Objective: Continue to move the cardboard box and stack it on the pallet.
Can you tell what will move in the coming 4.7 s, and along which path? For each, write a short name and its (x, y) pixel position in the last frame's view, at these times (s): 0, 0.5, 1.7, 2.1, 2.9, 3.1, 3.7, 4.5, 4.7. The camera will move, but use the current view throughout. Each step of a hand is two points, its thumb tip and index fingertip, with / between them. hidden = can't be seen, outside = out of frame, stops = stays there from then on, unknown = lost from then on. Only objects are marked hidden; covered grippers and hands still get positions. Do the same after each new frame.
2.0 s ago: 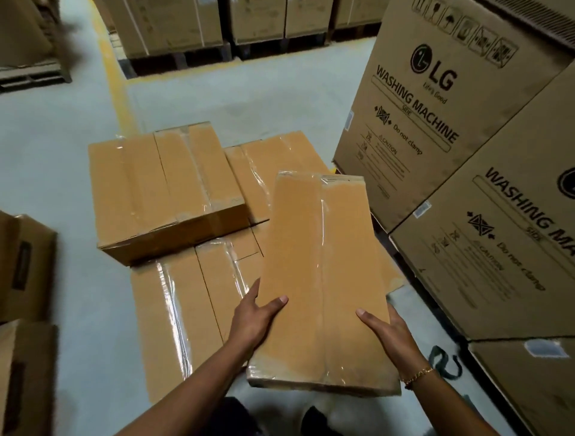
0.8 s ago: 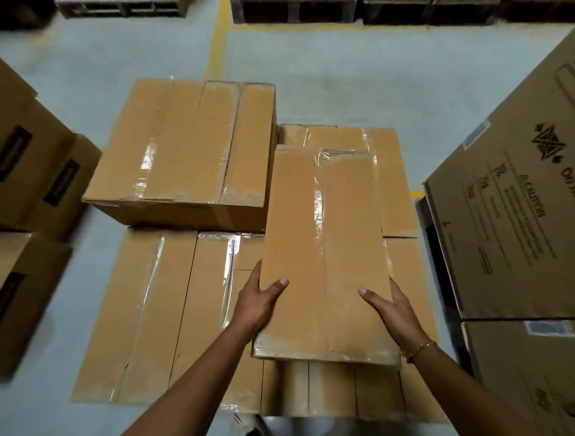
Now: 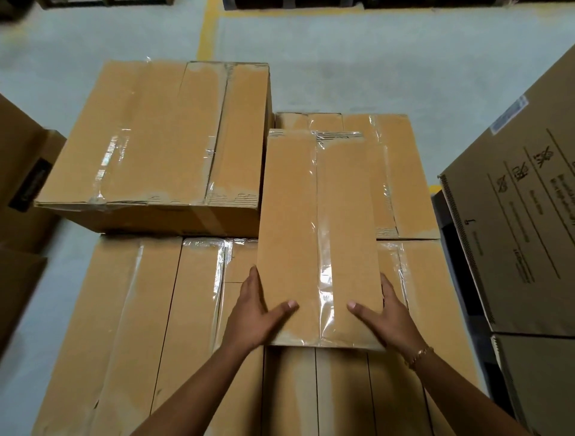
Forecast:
taped brown cardboard box: (320, 234) (319, 229) (312, 158) (310, 150) (313, 145) (313, 145) (312, 143) (315, 138) (315, 138)
left hand: (296, 301)/(256, 263) (295, 344)/(251, 281) (273, 227)/(249, 194) (267, 217)/(248, 195) (271, 212)/(260, 184) (271, 213)/(259, 184) (267, 221)/(261, 190) unknown
right hand: (348, 304)/(374, 270) (345, 348)/(384, 286) (338, 234)/(369, 190) (338, 223)/(368, 181) (338, 215)/(368, 174) (339, 215)/(368, 174) (346, 221)/(369, 186) (333, 316)/(380, 102) unknown

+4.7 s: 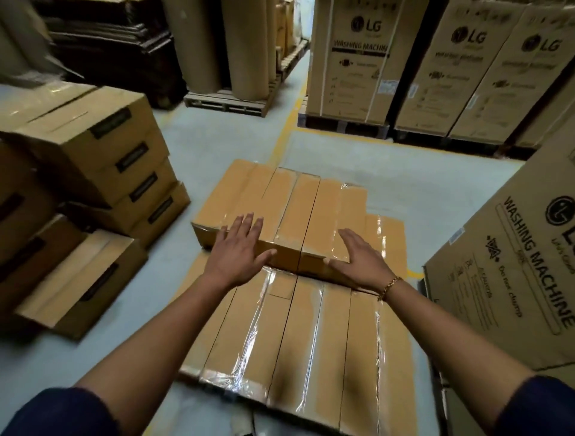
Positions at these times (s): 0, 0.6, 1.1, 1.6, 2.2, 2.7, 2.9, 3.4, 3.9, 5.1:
brown cardboard box with pale patch: (85, 280) (85, 280) (85, 280) (85, 280) (85, 280) (85, 280) (85, 280) (86, 277) (94, 280) (99, 285)
left hand: (274, 247)/(259, 213) (109, 310)/(80, 281) outside outside outside outside (2, 291)/(8, 284) (26, 326)/(38, 298) (44, 326)/(48, 304) (34, 303)/(41, 303)
right hand: (325, 257)/(339, 227) (182, 278)/(203, 242) (25, 304)/(58, 278) (9, 267)/(37, 257) outside/(17, 257) (13, 278)/(39, 279) (29, 290)/(54, 290) (51, 305)/(77, 308) (75, 307)/(92, 306) (60, 312)/(88, 316)

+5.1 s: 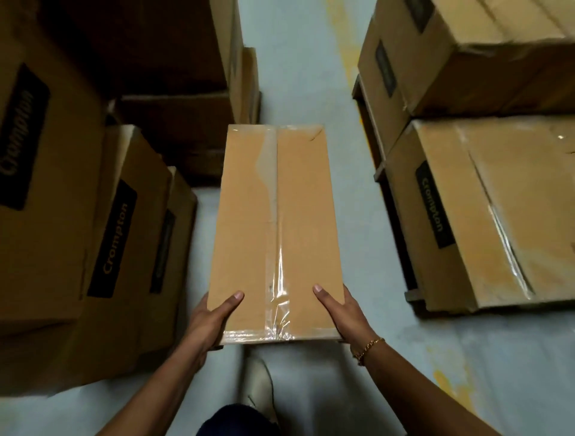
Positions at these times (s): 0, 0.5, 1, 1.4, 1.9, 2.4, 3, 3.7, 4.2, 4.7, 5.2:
brown cardboard box with pale patch: (277, 229) (392, 108) outside outside outside outside outside outside outside outside outside
left hand: (244, 292)/(225, 290) (312, 193)/(269, 185) unknown
right hand: (316, 285)/(326, 279) outside unknown

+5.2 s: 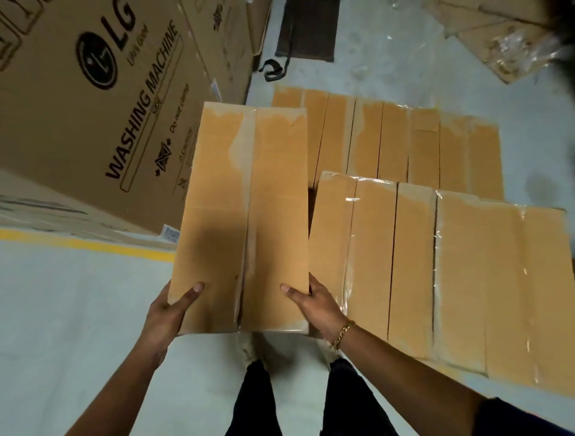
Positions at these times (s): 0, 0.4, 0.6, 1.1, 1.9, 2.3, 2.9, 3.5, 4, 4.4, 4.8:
brown cardboard box with pale patch: (245, 216) (247, 239) (252, 261) (257, 265) (260, 255) (262, 248) (265, 238) stops
left hand: (197, 284)/(189, 276) (197, 293)/(192, 284) (206, 311)/(199, 302) (217, 322)/(211, 312) (221, 353)/(204, 299) (223, 342)/(205, 293) (228, 325)/(209, 278) (228, 328)/(210, 277) (232, 283)/(219, 257) stops
right hand: (280, 286)/(289, 274) (259, 306)/(278, 297) (265, 324)/(286, 314) (269, 341)/(273, 350) (273, 361)/(306, 326) (277, 349)/(306, 319) (281, 334)/(305, 321) (281, 333)/(303, 315) (299, 295)/(310, 276) stops

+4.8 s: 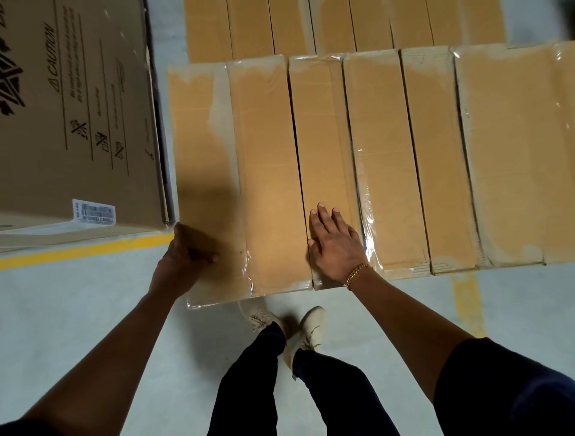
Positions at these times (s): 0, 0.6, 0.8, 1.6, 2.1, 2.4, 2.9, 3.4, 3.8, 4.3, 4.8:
brown cardboard box with pale patch: (240, 182) (229, 153) stops
left hand: (218, 256)/(187, 223) (226, 259)/(179, 204) (241, 259)/(196, 187) outside unknown
right hand: (312, 240)/(315, 209) (333, 245)/(343, 202) (364, 247)/(379, 192) outside outside outside outside outside outside outside outside

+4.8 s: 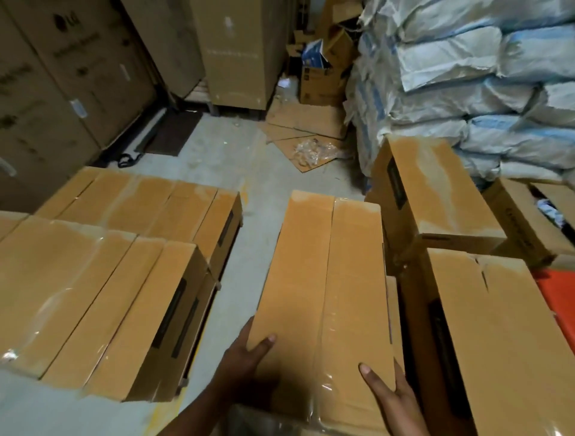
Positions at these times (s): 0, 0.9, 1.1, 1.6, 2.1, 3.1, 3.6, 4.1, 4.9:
brown Crompton cardboard box: (325, 306) (232, 202) (243, 175) (239, 119) (215, 100) (153, 94) (105, 100) (66, 119) (61, 168)
left hand: (280, 328)/(266, 315) (179, 194)/(169, 195) (202, 156)/(188, 168) (216, 98)/(203, 118) (201, 82)/(191, 91) (160, 69)/(155, 92) (114, 71)/(112, 96) (87, 95)/(93, 114) (72, 129)/(84, 151)
right hand: (357, 364)/(376, 347) (236, 198)/(256, 206) (257, 166)/(269, 171) (257, 96)/(263, 101) (235, 75)/(240, 79) (166, 60)/(165, 71) (116, 71)/(118, 73) (62, 79)/(61, 90) (51, 131)/(43, 142)

